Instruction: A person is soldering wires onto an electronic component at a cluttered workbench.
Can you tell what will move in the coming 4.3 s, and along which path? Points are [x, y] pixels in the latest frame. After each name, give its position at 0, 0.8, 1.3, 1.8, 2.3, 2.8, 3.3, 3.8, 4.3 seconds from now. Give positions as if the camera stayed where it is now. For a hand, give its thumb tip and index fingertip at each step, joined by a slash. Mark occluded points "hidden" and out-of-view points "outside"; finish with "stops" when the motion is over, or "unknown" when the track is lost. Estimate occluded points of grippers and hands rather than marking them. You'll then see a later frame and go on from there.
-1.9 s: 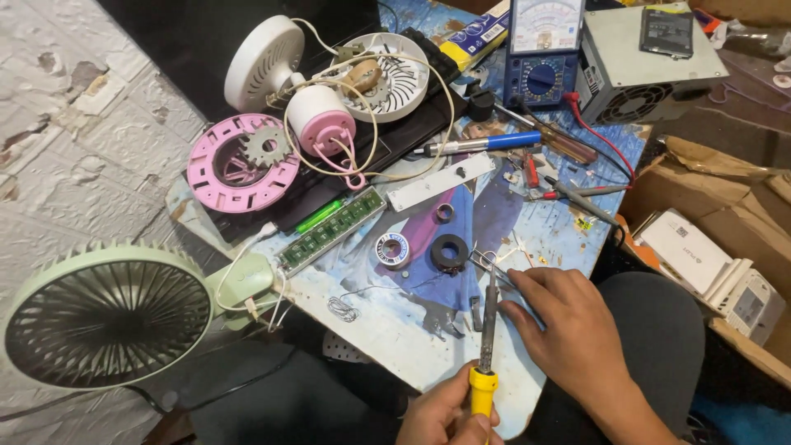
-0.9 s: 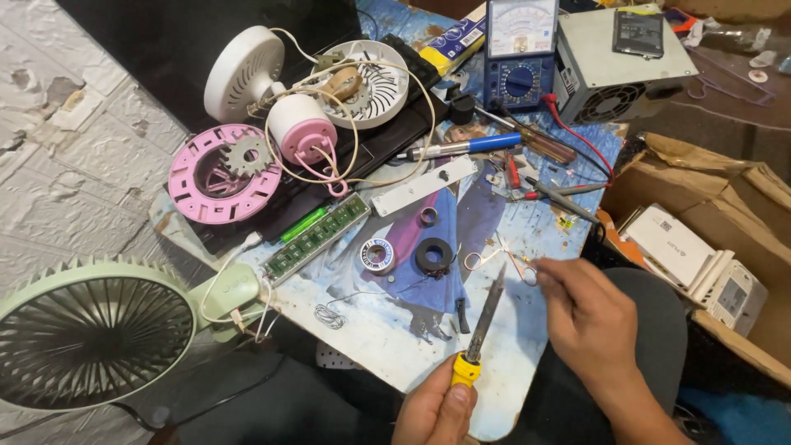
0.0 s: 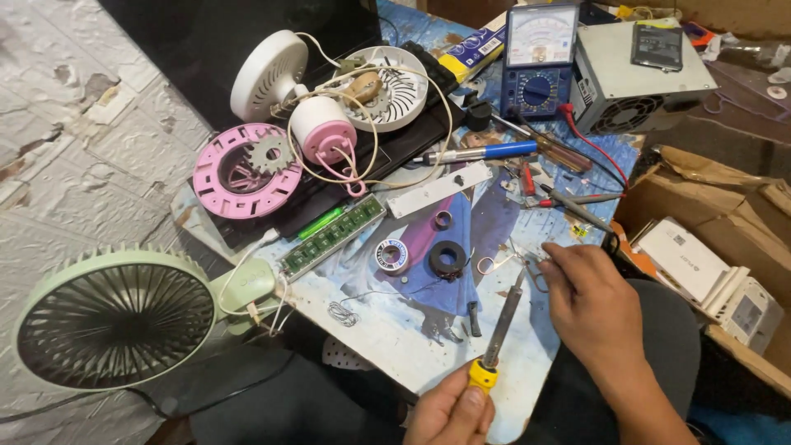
yellow-handled soldering iron: [483, 373] [561, 347] [590, 339] [597, 342] [598, 352] [594, 347] [593, 344] [593, 344] [573, 341]
metal tweezers: [534, 252] [528, 232] stops
small coil of solder wire: [344, 313] [344, 313] [344, 313] [344, 313] [344, 313] [346, 306] [348, 301] [377, 334] [419, 355]
left hand: [479, 391]/[494, 356] [490, 356]/[482, 352] [430, 299]/[426, 286] [431, 297]/[426, 284] [417, 299]/[421, 292] [400, 292]/[406, 270] [355, 317]/[358, 291] [356, 325]/[371, 326] [399, 364]/[405, 350]
right hand: [549, 267]/[547, 245] [533, 369]/[547, 351] [618, 358]/[597, 319] [627, 359]/[601, 325] [628, 365]/[599, 332] [626, 361]/[597, 327] [623, 359]/[595, 328] [622, 358]/[594, 326] [586, 377]/[581, 343]

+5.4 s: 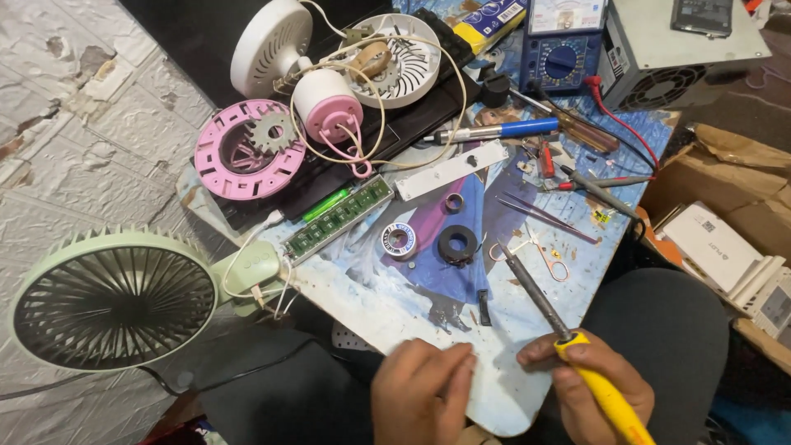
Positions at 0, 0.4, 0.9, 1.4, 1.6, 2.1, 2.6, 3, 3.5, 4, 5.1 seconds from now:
yellow-handled soldering iron: [573, 347] [589, 362] [570, 310] [501, 288] [492, 290] [559, 302] [590, 366] [588, 386] [571, 407] [556, 417] [600, 370]
left hand: [470, 359]/[468, 348] [438, 336]/[433, 311] [436, 314]/[441, 313] [440, 311]/[444, 312] [440, 321]/[446, 313] [444, 312]/[448, 311] [443, 337]/[433, 292] [429, 341]/[430, 326] [439, 338]/[439, 324] [437, 337]/[441, 308] [446, 338]/[447, 325]
right hand: [559, 370]/[569, 348] [612, 386]/[606, 337] [516, 340]/[531, 322] [467, 322]/[471, 313] [471, 322]/[465, 313] [538, 341]/[533, 309] [605, 394]/[608, 355] [608, 404]/[592, 375] [575, 425]/[572, 386] [559, 430]/[550, 390] [628, 377]/[597, 348]

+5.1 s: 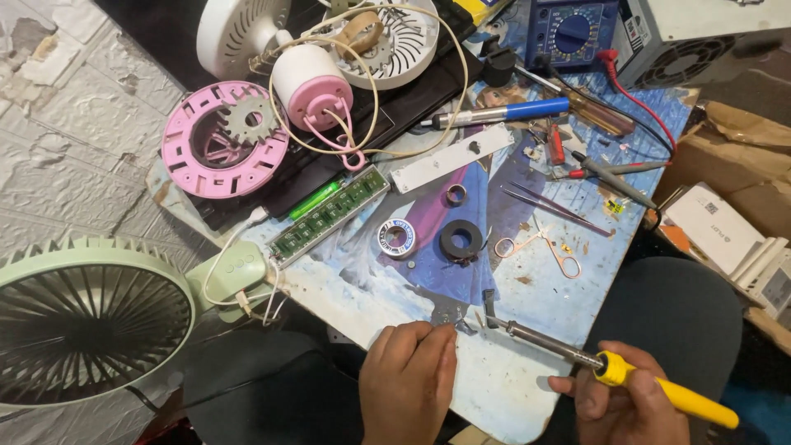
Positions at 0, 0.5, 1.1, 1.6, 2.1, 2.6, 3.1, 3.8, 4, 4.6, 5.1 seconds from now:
yellow-handled soldering iron: [611, 368] [585, 393] [583, 375] [581, 379] [579, 380] [603, 345] [568, 322] [583, 399] [584, 392] [576, 393] [575, 394]
short strip of black tape: [489, 307] [489, 307] [489, 307] [489, 307] [489, 307] [489, 307] [530, 264] stops
right hand: [640, 376]/[606, 345] [595, 414]/[582, 372] [596, 388]/[575, 355] [595, 391]/[572, 363] [591, 394]/[566, 362] [576, 377]/[573, 353] [533, 357]/[535, 354] [612, 411]/[587, 369] [604, 410]/[585, 373] [594, 404]/[571, 372] [593, 401]/[566, 374]

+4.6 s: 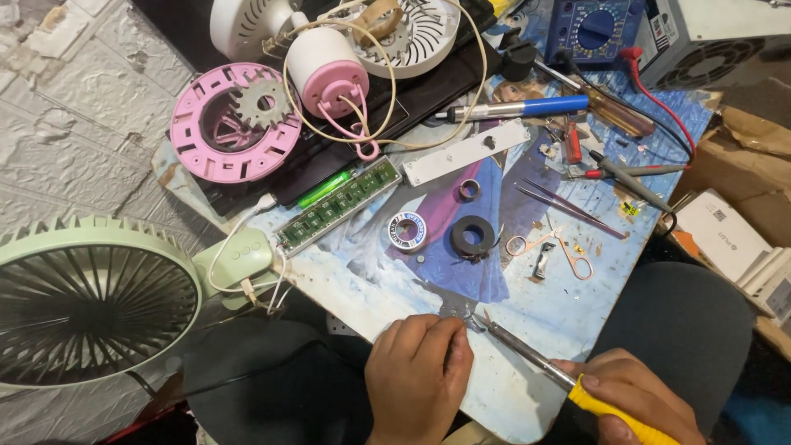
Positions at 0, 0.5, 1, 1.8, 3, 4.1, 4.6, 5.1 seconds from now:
right hand: [602, 405]/[579, 372] [600, 401]/[575, 373] [599, 401]/[574, 374] [596, 400]/[572, 376] [621, 395]/[587, 372] [616, 397]/[585, 371] stops

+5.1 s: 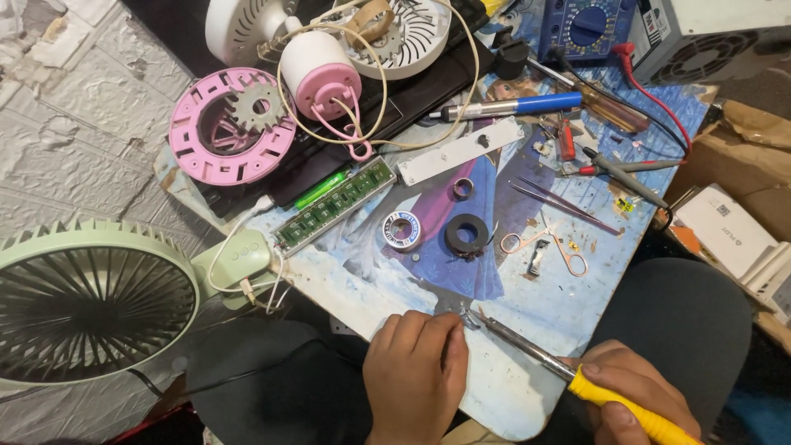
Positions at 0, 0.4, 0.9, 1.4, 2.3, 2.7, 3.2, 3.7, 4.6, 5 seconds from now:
yellow-handled soldering iron: [583, 383] [585, 383] [583, 383] [582, 383] [593, 374] [597, 370] [604, 366] [609, 361] stops
small coil of solder wire: [466, 314] [467, 313] [467, 313] [466, 314] [463, 314] [466, 312] [461, 311] [459, 304] [459, 296] [458, 296]
left hand: [455, 330]/[457, 322] [456, 329]/[458, 319] [456, 330]/[458, 319] [455, 331]/[457, 321] [460, 323]/[455, 307] [455, 317]/[456, 298] [449, 325]/[450, 294] [444, 316]/[446, 309] [439, 304]/[446, 297] [440, 301]/[447, 286]
right hand: [610, 394]/[580, 368] [614, 395]/[584, 367] [614, 393]/[582, 366] [614, 397]/[583, 367] [622, 388]/[591, 357] [631, 385]/[599, 351] [645, 385]/[611, 351] [651, 370]/[618, 343] [654, 364]/[620, 335] [654, 365]/[623, 338]

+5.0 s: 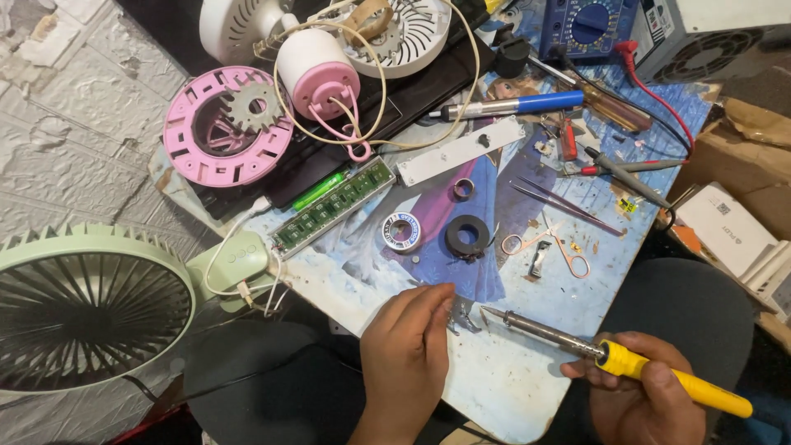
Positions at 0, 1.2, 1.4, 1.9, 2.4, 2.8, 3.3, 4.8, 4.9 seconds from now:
yellow-handled soldering iron: [613, 358] [593, 345] stops
right hand: [657, 367]/[626, 339] [636, 348]/[605, 331] [638, 346]/[604, 331] [639, 342]/[603, 330] stops

